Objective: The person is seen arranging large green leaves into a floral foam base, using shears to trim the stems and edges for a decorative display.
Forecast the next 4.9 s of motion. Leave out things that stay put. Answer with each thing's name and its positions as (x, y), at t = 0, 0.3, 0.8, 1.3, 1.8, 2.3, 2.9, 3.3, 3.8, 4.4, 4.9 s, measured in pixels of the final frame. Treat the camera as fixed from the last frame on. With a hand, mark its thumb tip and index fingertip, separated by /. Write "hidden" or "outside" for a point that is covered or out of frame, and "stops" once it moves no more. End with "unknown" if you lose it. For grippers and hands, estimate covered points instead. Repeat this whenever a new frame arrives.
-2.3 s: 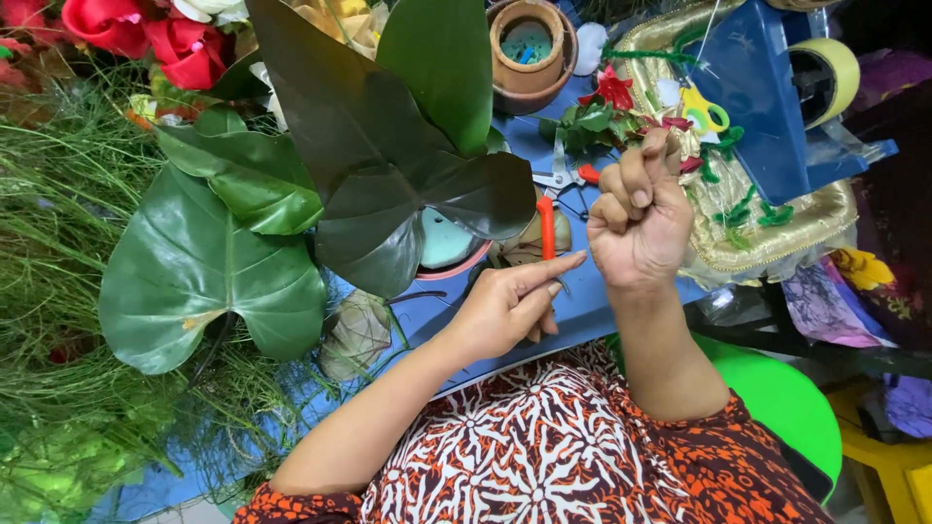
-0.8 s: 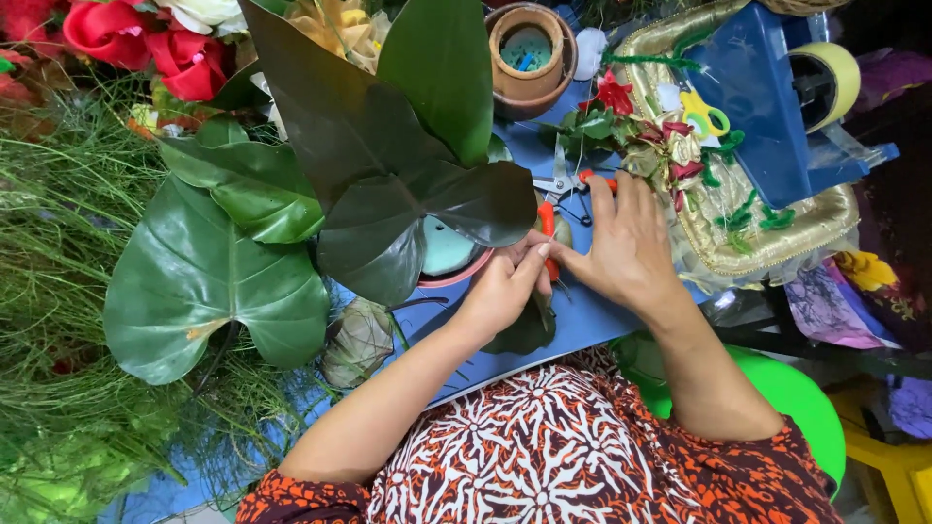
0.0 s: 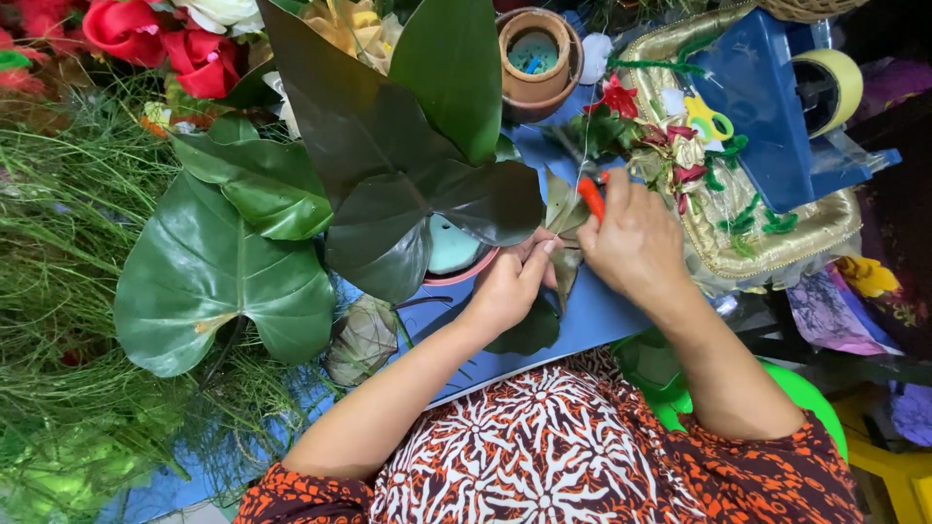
orange-handled pruning shears: (588, 186) (610, 204) (629, 245) (637, 265) (630, 249) (625, 258) (616, 251) (608, 251) (601, 236) (604, 239) (614, 240)
thin floral wire: (582, 167) (584, 178) (606, 186) (612, 190) (606, 222) (622, 201) (619, 212) (608, 202) (592, 201) stops
left hand: (549, 246)/(563, 248) (555, 238)/(570, 237) (582, 218)/(600, 218) (589, 224)/(600, 231) (594, 225)/(607, 225) (597, 241)/(606, 229) (593, 239)/(605, 231) (584, 236)/(592, 230) (578, 225)/(583, 219) (576, 218)/(583, 213) (577, 220)/(588, 219)
right hand: (592, 227)/(619, 170) (605, 243)/(624, 205) (625, 278)/(618, 256) (641, 306)/(622, 277) (623, 290)/(616, 255) (613, 300)/(612, 261) (605, 290)/(589, 259) (592, 281)/(581, 281) (581, 275)/(576, 280) (595, 281)/(589, 276) (609, 279)/(609, 278)

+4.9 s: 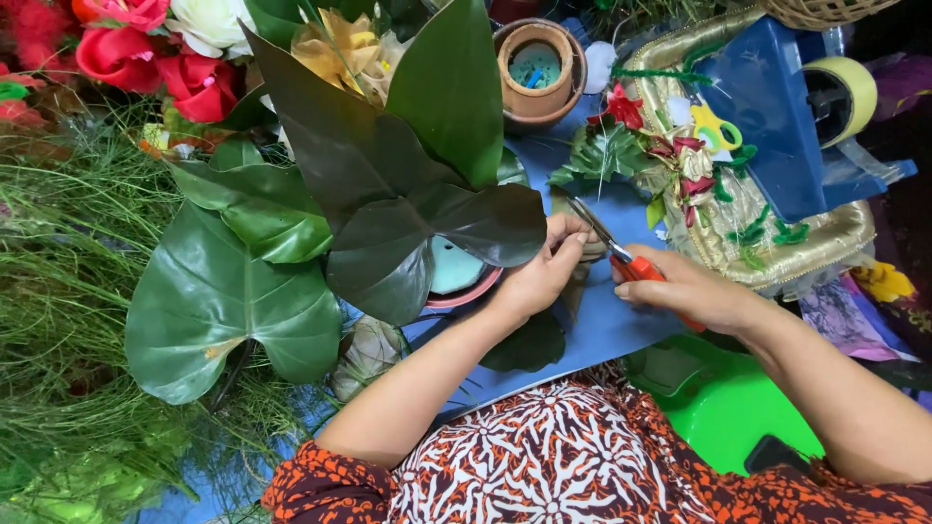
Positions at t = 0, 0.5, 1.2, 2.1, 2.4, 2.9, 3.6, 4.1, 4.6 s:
orange-handled pruning shears: (619, 255) (618, 253) (613, 245) (613, 233) (580, 218) (562, 235) (548, 252) stops
pink pot with floral foam: (457, 274) (457, 274) (457, 274) (457, 274) (457, 274) (457, 274) (448, 267) (440, 249) (441, 237)
dark arrow-shaped leaf: (389, 185) (389, 185) (389, 185) (389, 185) (389, 185) (389, 185) (384, 172) (374, 157) (372, 142)
left hand: (580, 233)/(592, 231) (578, 230)/(590, 225) (575, 228)/(586, 224) (582, 238)/(589, 232) (618, 271)/(627, 255) (571, 299)/(592, 284) (305, 310)/(309, 300) (342, 261)/(343, 252) (321, 263)/(323, 248)
right hand: (614, 294)/(615, 291) (612, 285)/(614, 290) (609, 284)/(614, 282) (609, 269)/(617, 246) (599, 252)/(613, 201) (570, 245)/(591, 189) (463, 292)/(469, 243) (452, 264)/(455, 222) (510, 214)/(492, 191)

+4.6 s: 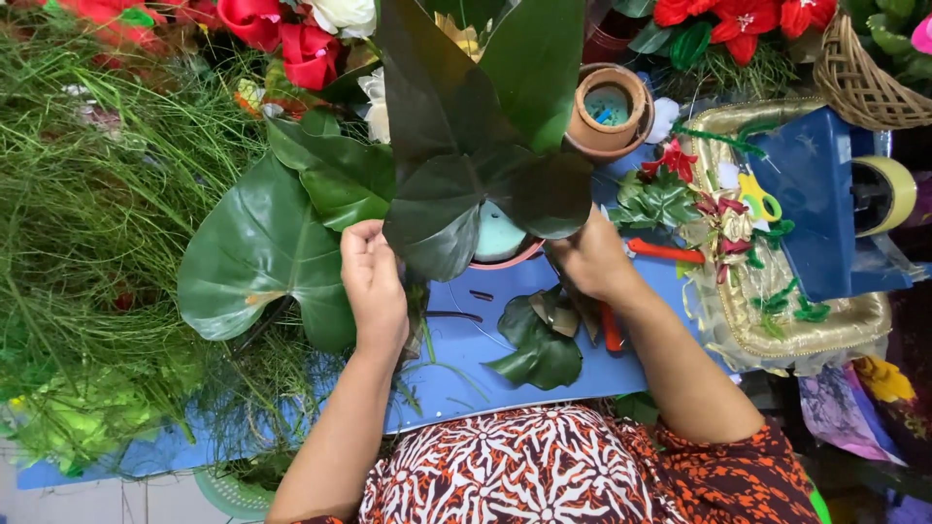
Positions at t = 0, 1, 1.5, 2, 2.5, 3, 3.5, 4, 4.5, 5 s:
dark arrow-shaped leaf: (454, 143) (451, 144) (467, 139) (481, 139) (486, 136) (487, 135) (491, 135) (492, 136) (488, 131) (476, 245)
left hand: (379, 241)/(385, 229) (398, 132)/(395, 123) (430, 123)/(418, 127) (436, 116)/(438, 113) (440, 106)/(438, 104) (446, 103)/(431, 108) (450, 103)/(445, 103) (454, 107)/(430, 86) (441, 89)/(425, 59) (365, 116)/(398, 68)
right hand: (558, 238)/(546, 213) (510, 129)/(518, 127) (536, 131)/(536, 140) (540, 144)/(545, 153) (551, 117)/(549, 129) (565, 116)/(552, 118) (537, 113)/(549, 121) (542, 116)/(551, 130) (539, 117)/(563, 105) (565, 142)/(557, 138)

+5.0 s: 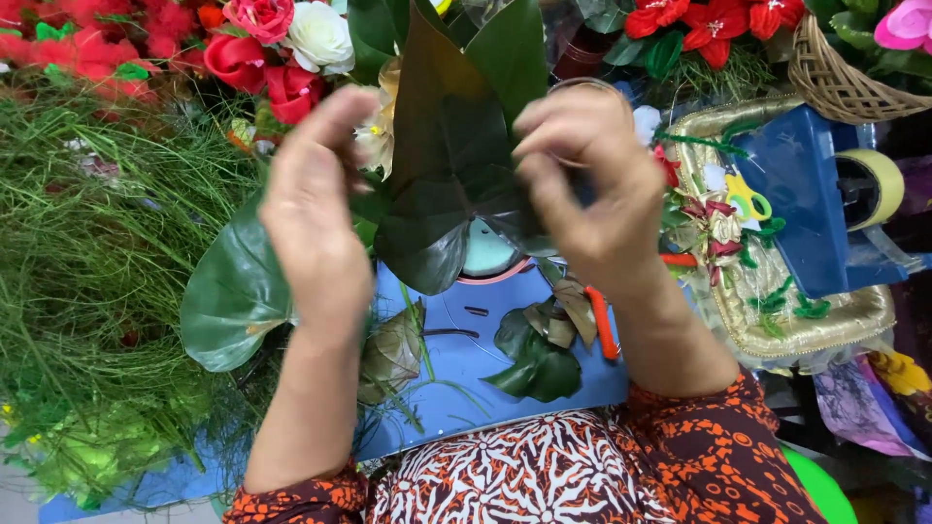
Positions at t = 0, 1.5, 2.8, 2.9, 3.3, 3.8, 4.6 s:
glossy green leaf with short stem: (364, 211) (328, 206) (405, 113) (415, 108) (374, 109) (303, 113) (239, 151)
thin floral wire: hidden (526, 201) hidden hidden (489, 153) hidden hidden
left hand: (331, 151)/(362, 103) (316, 226)/(283, 186) (396, 180)/(255, 110) (442, 202)/(293, 99) (439, 181)/(444, 184) (396, 168)/(402, 160) (364, 201)/(361, 210)
right hand: (524, 162)/(519, 158) (547, 214)/(534, 210) (467, 207)/(502, 225) (479, 198)/(505, 218) (497, 191)/(482, 192) (494, 191)/(478, 193) (641, 209)/(626, 192)

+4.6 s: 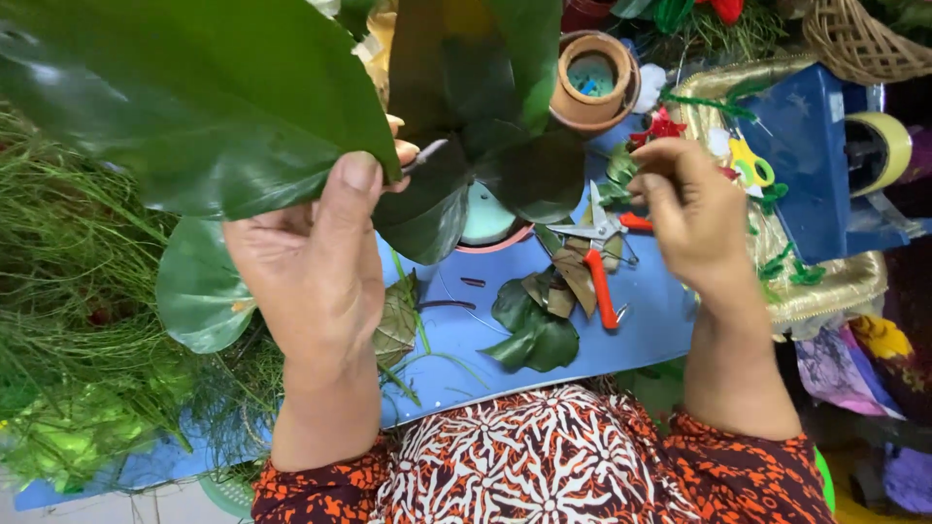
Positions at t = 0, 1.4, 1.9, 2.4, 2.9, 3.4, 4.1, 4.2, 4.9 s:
orange-handled pruning shears: (601, 233) (601, 233) (609, 243) (639, 229) (610, 257) (593, 254) (590, 256) (589, 255) (637, 242)
glossy green leaf with short stem: (211, 102) (203, 106) (346, 75) (370, 77) (457, 125) (443, 122) (476, 116) (478, 117) (442, 122)
left hand: (364, 162)/(360, 172) (343, 159)/(289, 121) (441, 142)/(447, 157) (477, 155)/(474, 135) (547, 198)/(546, 170) (540, 184)/(544, 154) (567, 192)/(579, 175) (567, 192)/(578, 172) (534, 188)/(533, 142)
right hand: (651, 176)/(636, 157) (591, 279)/(628, 214) (605, 281)/(636, 217) (633, 262)/(658, 223) (592, 295)/(578, 243) (574, 288)/(558, 231) (567, 291)/(552, 237) (567, 289)/(551, 240) (611, 272)/(621, 235)

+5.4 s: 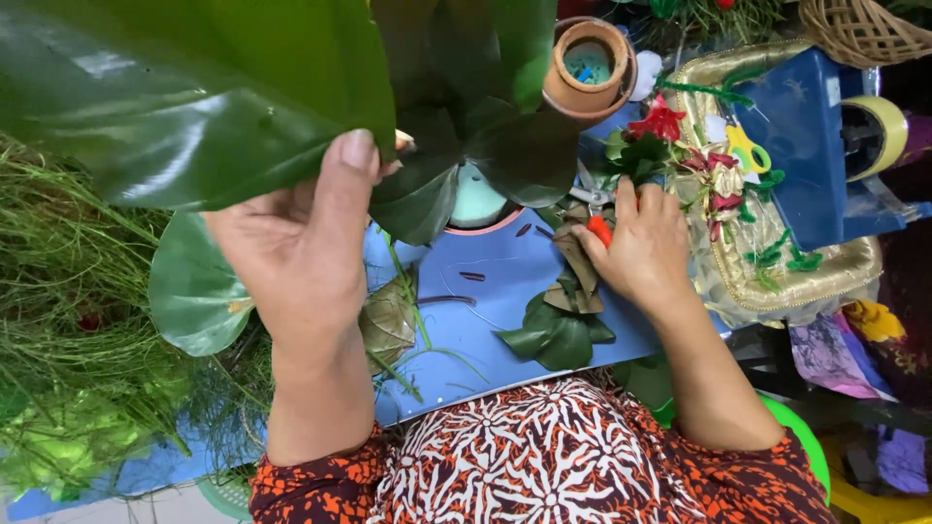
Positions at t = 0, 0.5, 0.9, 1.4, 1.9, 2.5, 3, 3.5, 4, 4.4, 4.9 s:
orange-handled pruning shears: (600, 208) (643, 208) stops
glossy green leaf with short stem: (204, 95) (173, 113) (173, 126) (185, 66) (260, 48) (247, 38) (245, 36) (269, 17) (298, 26) (299, 30) (305, 53)
thin floral wire: hidden hidden hidden hidden (438, 152) (440, 128) (434, 127) (427, 131) (454, 120) (462, 117) (458, 125)
left hand: (363, 141)/(340, 135) (312, 124)/(252, 100) (295, 118)/(222, 84) (331, 98)/(333, 87) (391, 111)/(377, 106) (385, 100)/(399, 103) (382, 96)/(396, 101) (389, 94)/(405, 106) (428, 113)/(438, 109) (442, 116)/(418, 84) (435, 129)/(409, 94)
right hand: (574, 231)/(626, 180) (552, 258)/(553, 255) (506, 274)/(513, 251) (520, 270)/(523, 270) (492, 175)/(469, 168) (483, 148)/(453, 135) (477, 147)/(449, 127) (475, 152)/(445, 135) (493, 130)/(475, 124) (495, 127)/(469, 134) (487, 138)/(462, 145)

